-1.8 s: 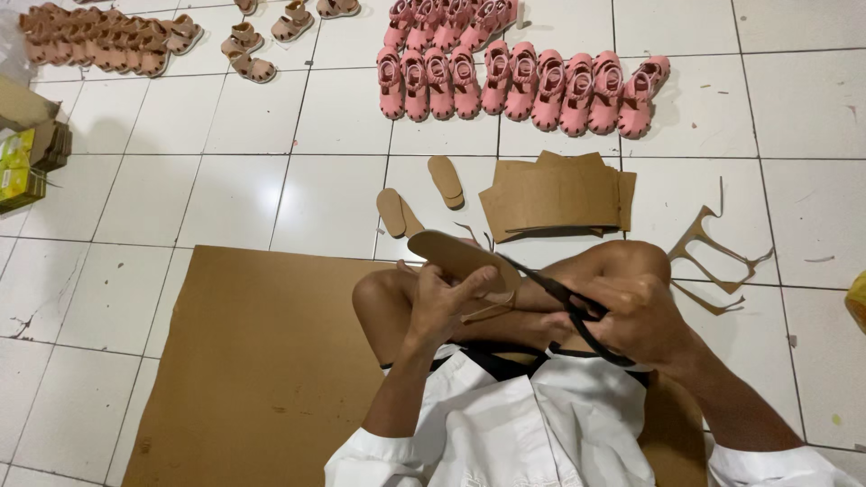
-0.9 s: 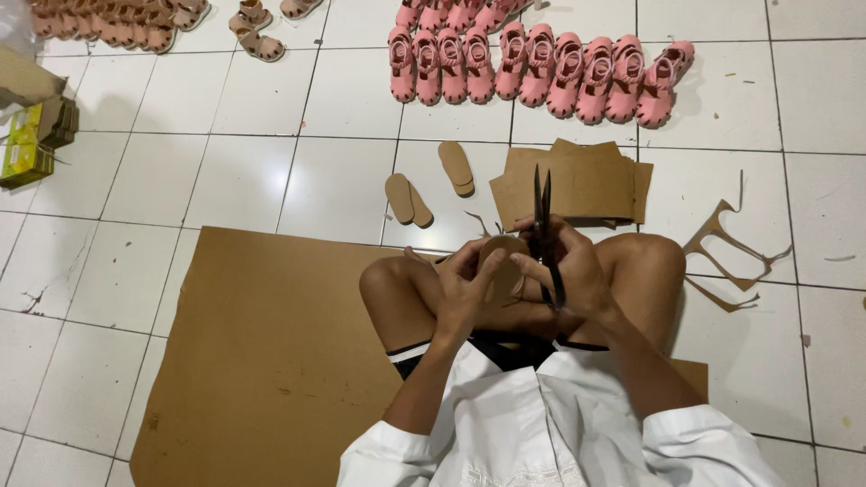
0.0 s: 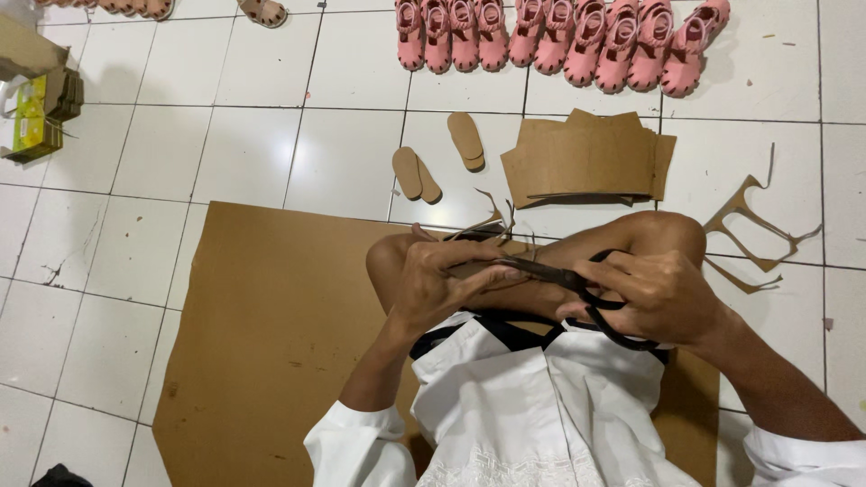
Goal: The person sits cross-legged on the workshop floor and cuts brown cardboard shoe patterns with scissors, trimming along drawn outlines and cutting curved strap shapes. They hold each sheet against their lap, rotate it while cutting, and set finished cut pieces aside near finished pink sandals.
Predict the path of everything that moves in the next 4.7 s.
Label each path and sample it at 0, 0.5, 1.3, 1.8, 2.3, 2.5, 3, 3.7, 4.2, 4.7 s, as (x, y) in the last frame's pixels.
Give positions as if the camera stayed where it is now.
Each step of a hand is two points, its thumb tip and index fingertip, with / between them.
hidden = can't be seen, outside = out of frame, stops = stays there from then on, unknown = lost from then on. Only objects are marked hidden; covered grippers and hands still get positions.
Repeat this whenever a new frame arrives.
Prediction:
black scissors: (568, 280) (576, 256) (552, 270) (556, 269) (554, 270) (555, 271) (556, 267) (581, 211) (536, 247) (527, 249)
brown cardboard insole cutout: (490, 266) (484, 262) (462, 213) (453, 210) (462, 117) (460, 130) stops
brown cardboard sheet with cut-out holes: (504, 262) (504, 262) (504, 262) (504, 262) (504, 262) (504, 262) (497, 220) (487, 178) (434, 141) (443, 154)
left hand: (507, 272)/(502, 250) (490, 242)/(487, 218) (432, 192)/(448, 190) (423, 163)/(432, 188) (445, 83)/(443, 66) (486, 156)/(443, 153) (484, 225)/(492, 218) (498, 215)/(490, 203) (455, 180)/(441, 159) (470, 197)/(457, 178)
right hand: (567, 319)/(582, 270) (566, 282)/(575, 245) (527, 265)/(531, 267) (529, 250)/(531, 267) (531, 254)/(533, 274) (534, 256)/(536, 273) (536, 250)/(531, 261) (539, 215)/(564, 197) (518, 251)/(519, 240) (511, 253)/(505, 231)

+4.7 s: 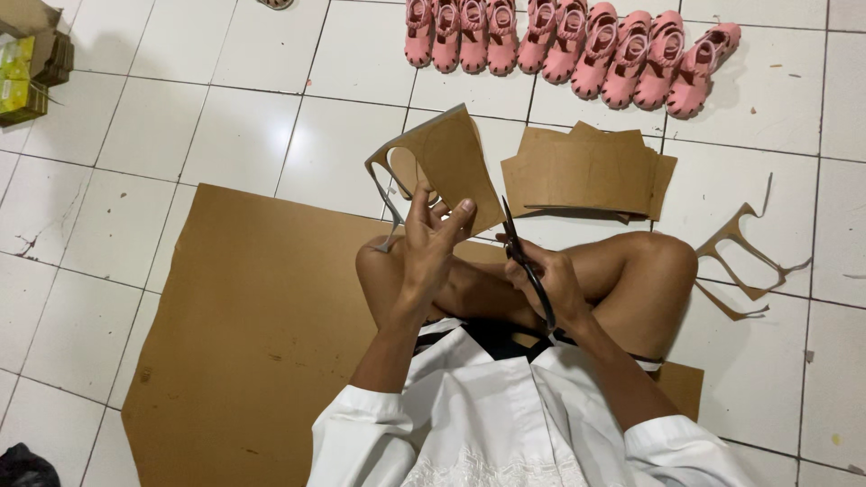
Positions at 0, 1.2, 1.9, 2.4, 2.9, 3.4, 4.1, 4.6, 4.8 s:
black scissors: (521, 260) (530, 266) (537, 268) (547, 279) (550, 283) (548, 290) (553, 283) (549, 270) (550, 269)
brown cardboard sheet with cut-out holes: (448, 168) (462, 178) (471, 192) (489, 208) (490, 213) (494, 222) (501, 232) (507, 243) (508, 248)
left hand: (467, 202)/(456, 181) (474, 209)/(459, 182) (489, 222)/(472, 194) (493, 217)/(478, 188) (495, 224)/(481, 196) (486, 209)/(482, 198) (499, 222)/(492, 208) (508, 232)/(502, 220) (511, 237)/(507, 224)
right hand: (504, 263)/(500, 239) (511, 266)/(513, 257) (517, 264)/(518, 265) (522, 266)/(522, 257) (525, 266)/(524, 261) (528, 268)/(521, 253) (529, 265)/(530, 263) (527, 264)/(533, 257) (529, 259)/(536, 247)

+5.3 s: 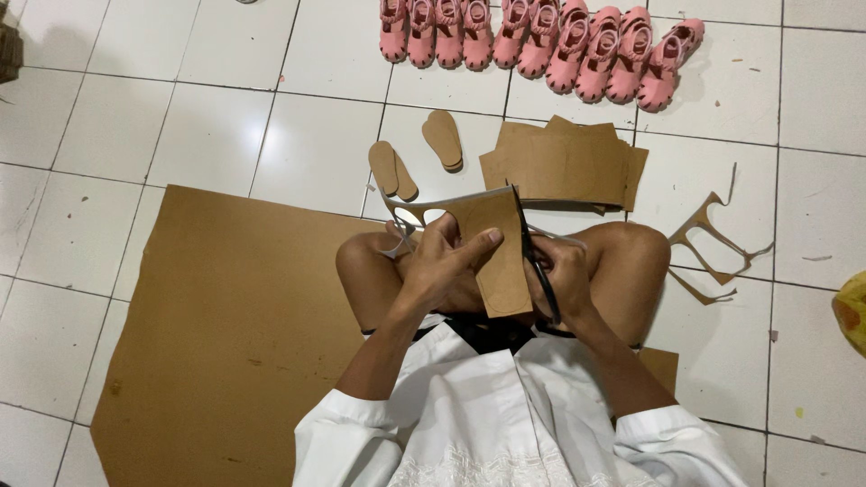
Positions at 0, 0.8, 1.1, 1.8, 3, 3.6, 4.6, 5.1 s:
black scissors: (533, 257) (535, 256) (536, 257) (535, 264) (508, 237) (512, 239) (519, 246) (518, 247)
brown cardboard sheet with cut-out holes: (492, 246) (489, 256) (487, 255) (474, 253) (447, 215) (446, 215) (447, 214) (445, 205)
left hand: (496, 234)/(488, 225) (497, 245)/(499, 236) (498, 245)/(486, 244) (485, 247)/(480, 230) (471, 217)/(444, 185) (469, 219)/(445, 183) (469, 221)/(455, 181) (466, 216)/(459, 188)
right hand: (521, 253)/(520, 249) (520, 264)/(525, 251) (522, 263)/(525, 246) (524, 271)/(526, 266) (487, 235)/(491, 236) (489, 237)/(495, 245) (497, 244)/(495, 240) (496, 247)/(496, 249)

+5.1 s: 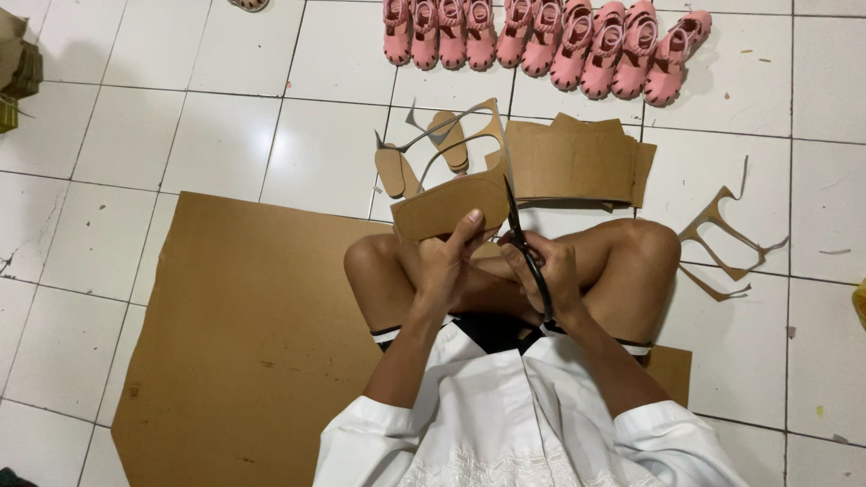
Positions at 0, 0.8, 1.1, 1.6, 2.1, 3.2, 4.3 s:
left hand: (471, 216)/(464, 188) (472, 218)/(472, 212) (473, 217)/(477, 215) (471, 207)/(472, 204) (468, 217)/(474, 214) (465, 204)/(457, 193) (466, 217)/(453, 195)

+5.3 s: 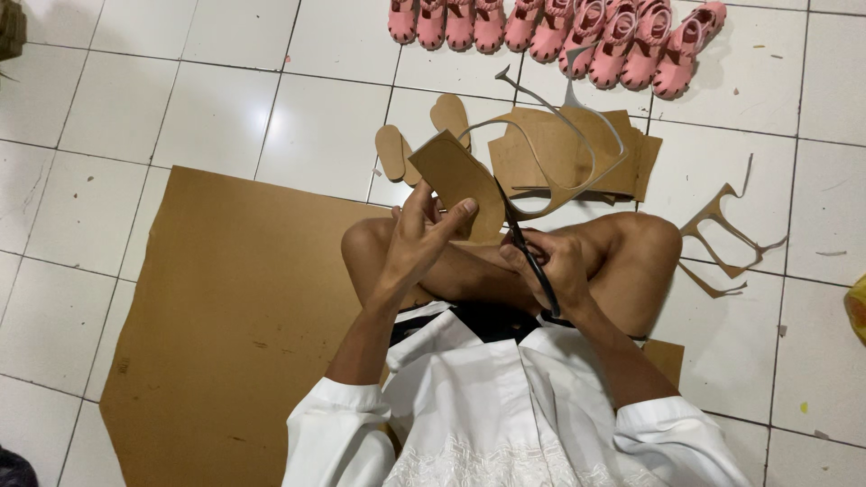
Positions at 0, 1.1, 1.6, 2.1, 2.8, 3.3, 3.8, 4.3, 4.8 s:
black scissors: (522, 243) (508, 248) (513, 247) (516, 249) (519, 249) (522, 255) (523, 258) (528, 263) (529, 262)
brown cardboard sheet with cut-out holes: (459, 184) (458, 186) (466, 194) (470, 196) (478, 208) (480, 213) (482, 216) (490, 236) (491, 238)
left hand: (472, 203)/(465, 178) (465, 197)/(460, 171) (473, 207)/(469, 183) (476, 208)/(473, 182) (474, 196)/(471, 170) (476, 202)/(473, 177) (475, 198)/(472, 174) (484, 210)/(483, 189) (485, 210)/(484, 189)
right hand: (501, 248)/(509, 248) (491, 250)/(500, 249) (495, 251)/(497, 245) (504, 253)/(503, 241) (500, 253)/(499, 238) (504, 256)/(504, 240) (507, 260)/(511, 254) (518, 254)/(501, 234) (523, 254)/(507, 235)

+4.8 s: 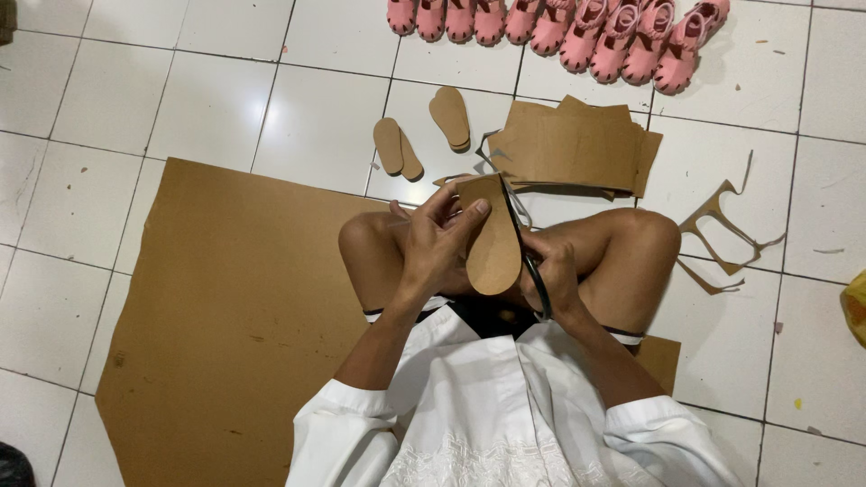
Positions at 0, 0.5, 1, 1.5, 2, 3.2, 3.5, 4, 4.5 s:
black scissors: (528, 257) (530, 254) (524, 248) (525, 250) (525, 250) (503, 224) (507, 223) (512, 226) (515, 231)
brown cardboard sheet with cut-out holes: (490, 233) (495, 247) (490, 249) (489, 257) (478, 255) (446, 202) stops
left hand: (484, 205)/(483, 184) (495, 217)/(497, 202) (492, 220)/(495, 209) (493, 227)/(497, 215) (491, 225)/(494, 214) (472, 193)/(451, 165) (476, 200)/(459, 175) (474, 204)/(462, 175) (473, 201)/(467, 171)
right hand: (521, 249)/(506, 230) (518, 247)/(509, 238) (511, 250)/(509, 238) (510, 255)/(508, 235) (510, 257)/(509, 236) (484, 223)/(483, 234) (488, 219)/(488, 219) (491, 230)/(490, 223) (495, 230)/(495, 221)

